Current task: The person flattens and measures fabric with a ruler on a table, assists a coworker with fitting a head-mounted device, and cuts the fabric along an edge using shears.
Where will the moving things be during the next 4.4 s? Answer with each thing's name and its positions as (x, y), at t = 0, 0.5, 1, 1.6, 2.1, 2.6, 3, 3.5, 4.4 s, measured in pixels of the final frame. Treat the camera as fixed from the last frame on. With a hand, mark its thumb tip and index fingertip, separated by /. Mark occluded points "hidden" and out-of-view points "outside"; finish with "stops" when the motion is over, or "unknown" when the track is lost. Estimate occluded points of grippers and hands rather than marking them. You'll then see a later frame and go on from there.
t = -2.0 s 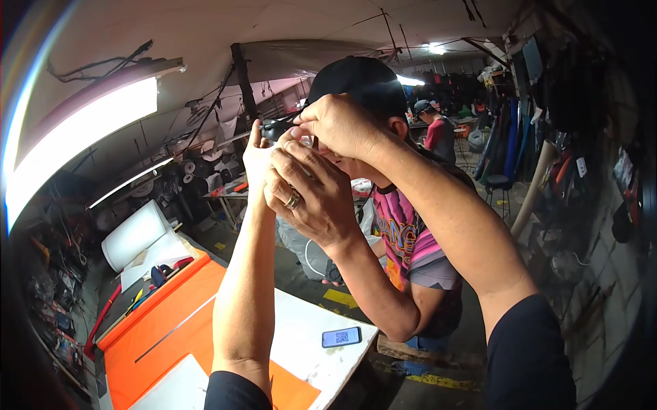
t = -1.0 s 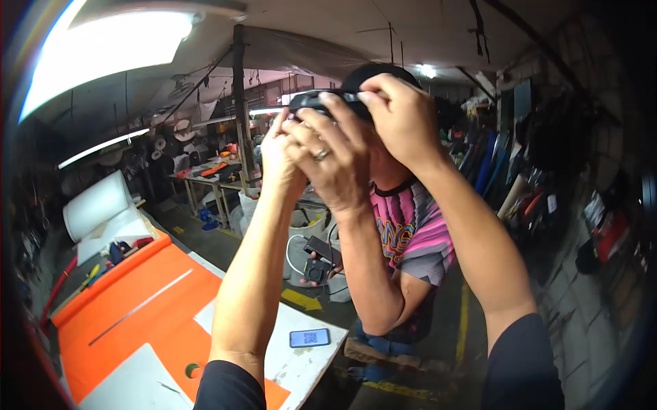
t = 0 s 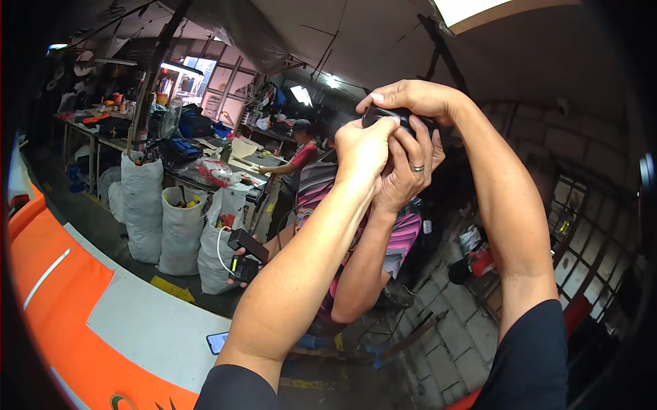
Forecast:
black plastic device cover: (386, 116) (390, 112) (386, 116) (409, 104) (405, 99) (382, 98) (198, 243) (228, 369) (225, 371)
left hand: (390, 118)/(389, 123) (390, 126)/(365, 105) (390, 134)/(356, 111) (390, 82)/(379, 104) (392, 113)/(405, 77) (375, 119)/(383, 87) (238, 259)/(215, 242) (242, 376)/(213, 362) outside
right hand: (368, 96)/(362, 108) (392, 96)/(381, 101) (457, 142)/(455, 131) (422, 135)/(453, 100) (410, 117)/(428, 87) (390, 113)/(399, 76) (438, 173)/(457, 146) (416, 336)/(414, 329) outside

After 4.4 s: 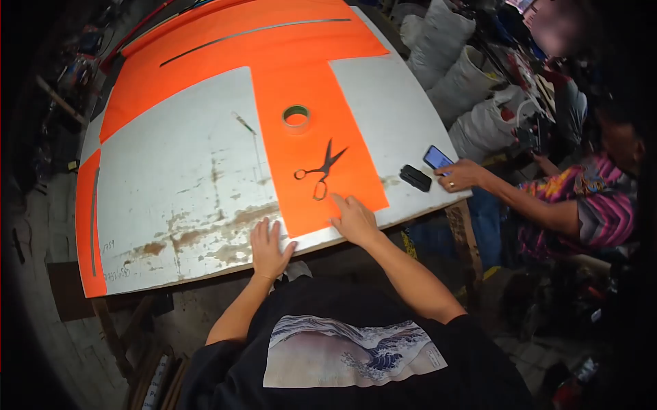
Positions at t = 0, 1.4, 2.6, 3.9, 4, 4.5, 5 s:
metal shears: (323, 170) (410, 214) (395, 198) (389, 195) stops
left hand: (293, 243)/(277, 222) (299, 230)/(300, 224) (277, 158)/(277, 172) (267, 192)/(262, 192) (276, 181)/(270, 182) (290, 202)/(289, 209) (292, 205)/(292, 209)
right hand: (331, 220)/(334, 195) (401, 217)/(398, 217) (381, 196)/(386, 202) (376, 198)/(385, 202) (376, 199)/(386, 202) (380, 193)/(385, 201) (378, 198)/(384, 203)

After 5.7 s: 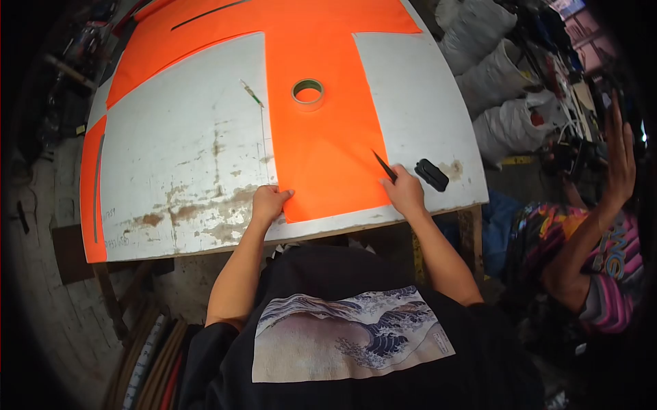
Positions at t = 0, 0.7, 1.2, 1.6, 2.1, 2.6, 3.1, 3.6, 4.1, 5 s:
metal shears: (391, 173) (306, 142) (349, 111) (403, 184) (406, 192) (398, 251) (390, 257) (372, 262) (377, 221) (411, 246)
roll of tape: (308, 94) (295, 128) (314, 106) stops
green and white pencil: (251, 93) (251, 93) (251, 93) (251, 93) (251, 93) (251, 93) (251, 93) (240, 99) (260, 112) (305, 144)
left hand: (291, 192)/(286, 200) (287, 192)/(284, 199) (287, 193)/(284, 201) (287, 191)/(283, 201) (288, 198)/(276, 207) (333, 193)/(323, 162) (291, 139)/(281, 120) (245, 110)/(249, 107) (264, 174)/(267, 169) (373, 186)/(365, 155)
right hand: (383, 180)/(390, 172) (304, 144)/(308, 141) (347, 117)/(352, 112) (390, 191)/(403, 193) (393, 196)/(405, 199) (378, 259)/(375, 263) (384, 277)/(381, 259) (366, 280)/(368, 271) (371, 242)/(374, 232) (411, 263)/(414, 253)

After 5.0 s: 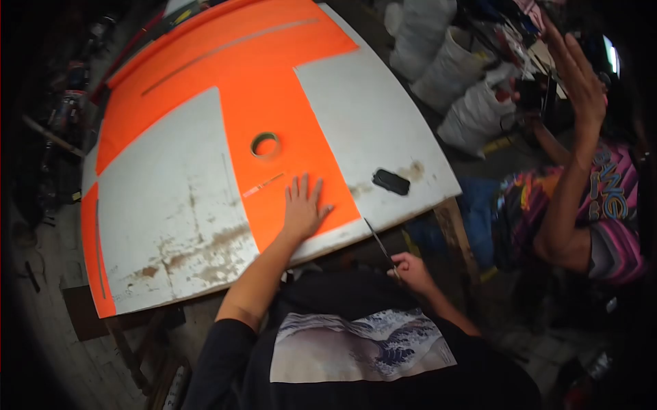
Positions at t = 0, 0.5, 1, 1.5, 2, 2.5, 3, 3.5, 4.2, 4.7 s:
metal shears: (387, 255) (370, 247) (370, 238) (372, 237) (368, 229) (365, 223) (362, 216) (359, 210) (349, 190) (344, 177)
right hand: (390, 271)/(392, 261) (372, 265)/(375, 254) (371, 257)/(375, 245) (372, 258)/(376, 245) (369, 250)/(373, 238) (364, 240)/(368, 229) (360, 231)/(364, 221) (354, 221)/(359, 212) (345, 200)/(350, 193) (340, 186)/(346, 181)

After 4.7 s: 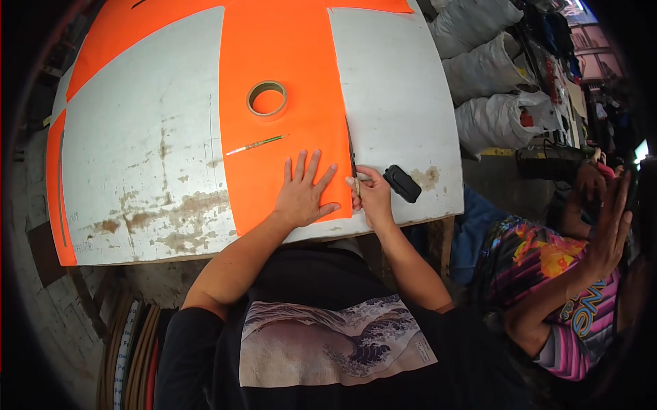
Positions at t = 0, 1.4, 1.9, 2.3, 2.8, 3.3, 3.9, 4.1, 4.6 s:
metal shears: (354, 167) (348, 135) (346, 122) (346, 119) (346, 112) (343, 97) (341, 83) (340, 76) (338, 69)
right hand: (348, 179)/(353, 170) (341, 144)/(348, 139) (339, 127)/(345, 124) (340, 124)/(344, 122) (338, 115)/(343, 112) (337, 102)/(341, 102) (335, 84)/(339, 86) (335, 78)/(338, 81) (330, 70)/(333, 71)

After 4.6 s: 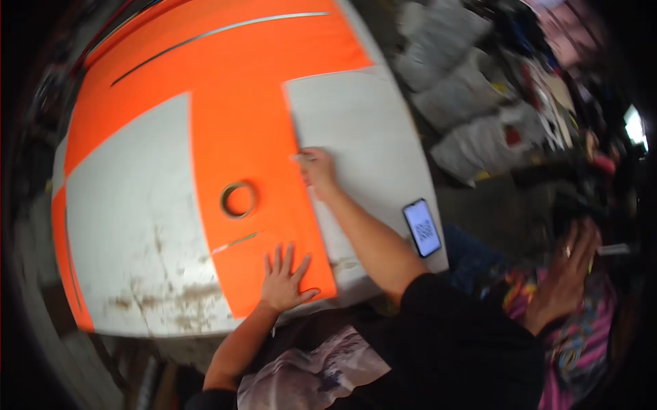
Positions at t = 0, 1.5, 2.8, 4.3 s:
metal shears: (300, 152) (294, 126) (292, 115) (315, 166)
right hand: (291, 157)/(295, 154) (286, 133)/(292, 131) (284, 122)/(291, 121) (308, 176)/(316, 172)

